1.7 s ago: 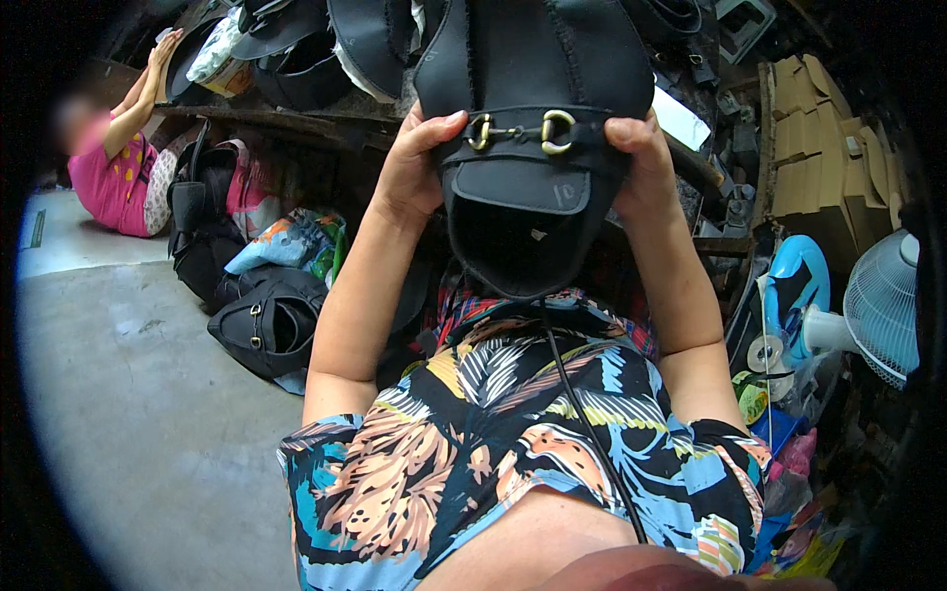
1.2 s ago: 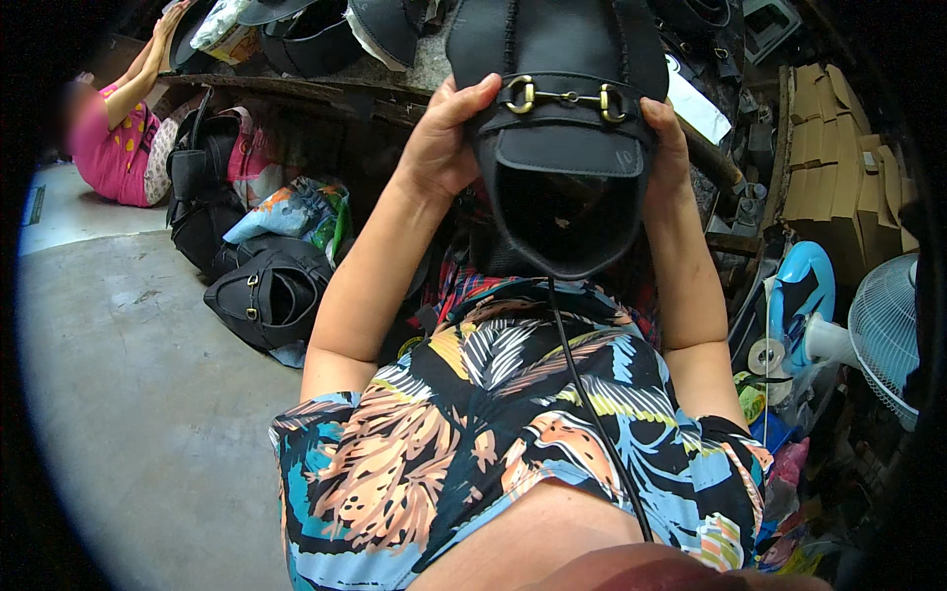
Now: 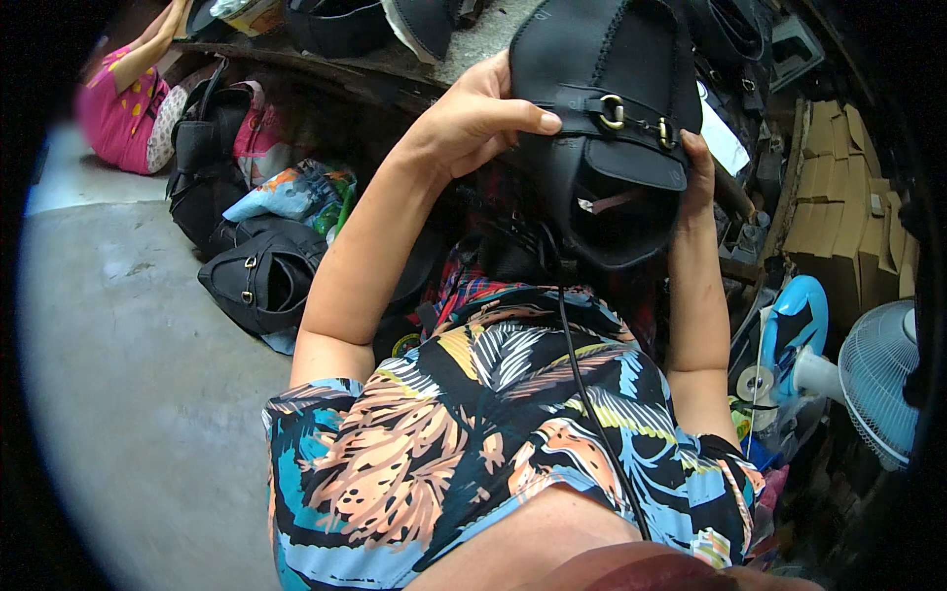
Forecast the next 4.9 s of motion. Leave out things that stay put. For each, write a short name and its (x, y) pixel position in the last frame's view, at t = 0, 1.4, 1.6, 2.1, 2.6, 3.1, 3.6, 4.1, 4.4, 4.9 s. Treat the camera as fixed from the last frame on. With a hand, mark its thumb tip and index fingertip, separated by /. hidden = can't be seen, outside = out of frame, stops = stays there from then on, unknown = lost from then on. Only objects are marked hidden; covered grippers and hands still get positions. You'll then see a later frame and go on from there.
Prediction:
black loafer upper with gold buckle: (614, 118) (600, 98) (588, 95) (570, 68) (527, 93) (565, 81) (571, 83) (576, 111) (593, 124) (566, 105)
hammer with wooden handle: (731, 192) (731, 192) (731, 192) (731, 192) (731, 192) (731, 192) (731, 192) (731, 192) (731, 192) (700, 148)
left hand: (553, 120)/(561, 72) (514, 89)/(532, 48) (501, 81)/(513, 29) (481, 57)/(490, 15) (435, 105)/(470, 59) (461, 71)/(486, 43) (511, 101)/(511, 45) (500, 99)/(509, 60) (540, 109)/(564, 69) (520, 150)/(529, 145)
right hand: (682, 133)/(655, 124) (684, 105)/(655, 85) (688, 107)/(661, 84) (736, 133)/(665, 108) (651, 144)/(651, 74) (651, 110)/(660, 75) (658, 116)/(661, 76) (662, 128)/(640, 107) (665, 133)/(636, 100) (704, 175)/(719, 151)

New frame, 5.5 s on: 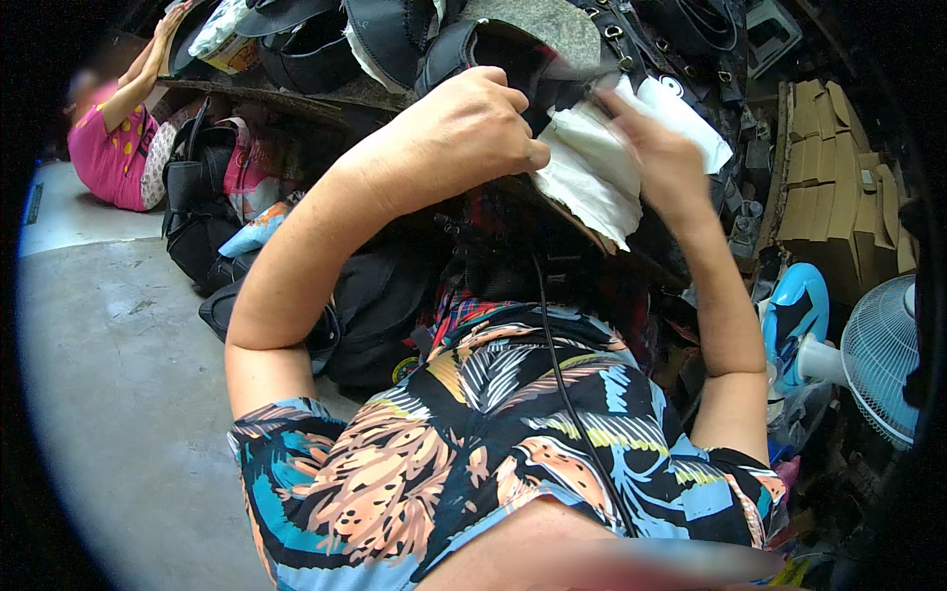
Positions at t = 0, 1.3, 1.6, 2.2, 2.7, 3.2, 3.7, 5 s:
black loafer upper with gold buckle: (540, 111) (540, 110) (542, 108) (543, 94) (552, 65) (543, 71) (545, 82) (550, 80)
hammer with wooden handle: (610, 109) (690, 81) (619, 112) (592, 105) (605, 104) (562, 122) (567, 93) (628, 84)
left hand: (509, 165)/(507, 160) (501, 144)/(503, 142) (504, 149)/(506, 147) (507, 130)/(515, 131) (505, 117)/(520, 107) (480, 146)/(484, 141) (482, 152)/(480, 150) (484, 150)/(479, 149)
right hand: (635, 108)/(629, 66) (673, 119)/(670, 79) (624, 118)/(621, 84) (616, 105)/(616, 69) (612, 120)/(612, 89) (575, 138)/(563, 97) (586, 122)/(578, 80) (612, 120)/(618, 75)

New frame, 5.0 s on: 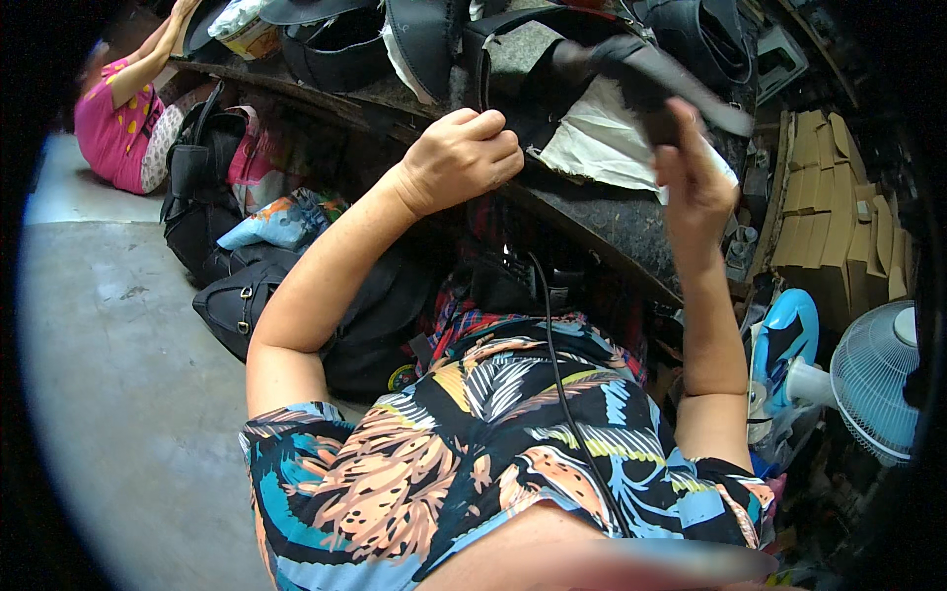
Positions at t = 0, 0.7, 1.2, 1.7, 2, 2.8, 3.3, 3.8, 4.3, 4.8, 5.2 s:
black loafer upper with gold buckle: (577, 100) (583, 85) (605, 44) (458, 125) (515, 117) (259, 254) (260, 314) (263, 313) (244, 319) stops
hammer with wooden handle: (660, 115) (654, 160) (702, 201) stops
left hand: (506, 163)/(502, 161) (519, 159)/(541, 139) (558, 83)/(568, 70) (339, 124)/(348, 92) (427, 116)/(441, 89) (215, 287)/(224, 269) (224, 351)/(233, 337) (239, 346)/(222, 357) (317, 327)/(273, 283) (310, 292)/(260, 265) (547, 142)/(564, 111)
right hand: (636, 146)/(646, 103) (662, 183)/(663, 154) (706, 215)/(720, 190) (656, 132)/(587, 107) (613, 121)/(585, 87) (565, 116)/(552, 72) (577, 124)/(564, 86) (589, 126)/(575, 91) (595, 125)/(587, 91) (604, 115)/(598, 87) (617, 102)/(614, 81)

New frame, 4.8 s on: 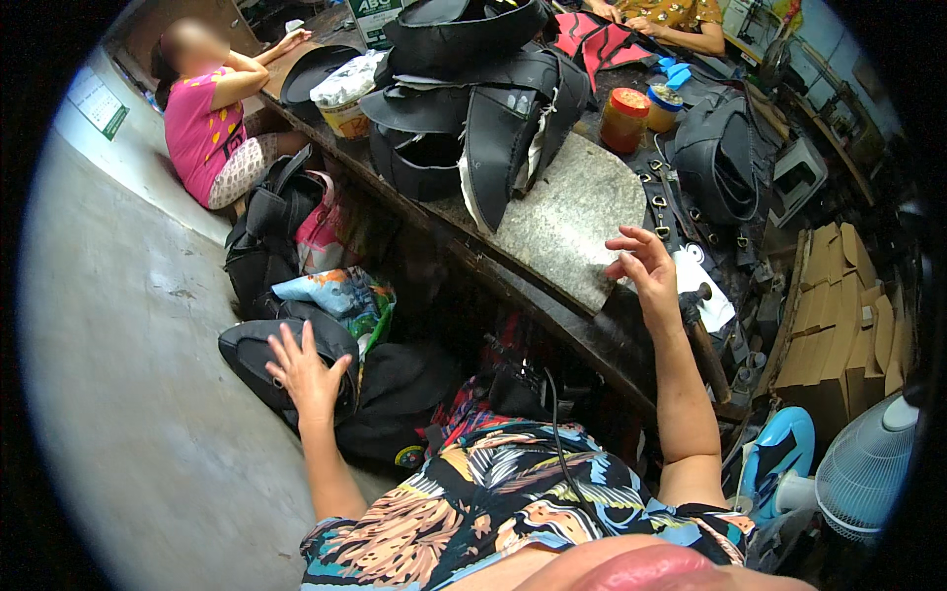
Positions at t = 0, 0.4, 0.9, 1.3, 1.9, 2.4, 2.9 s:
left hand: (348, 359)/(310, 321) (571, 276)/(589, 251) (598, 241)/(597, 218) (592, 245)/(591, 228) (592, 249)/(591, 230) (591, 246)/(589, 230) (586, 231)/(571, 167)
right hand: (621, 255)/(620, 230) (634, 244)/(634, 224) (634, 238)/(631, 220) (646, 274)/(647, 266) (723, 211)/(741, 185) (721, 209)/(733, 186) (713, 254)/(723, 237)

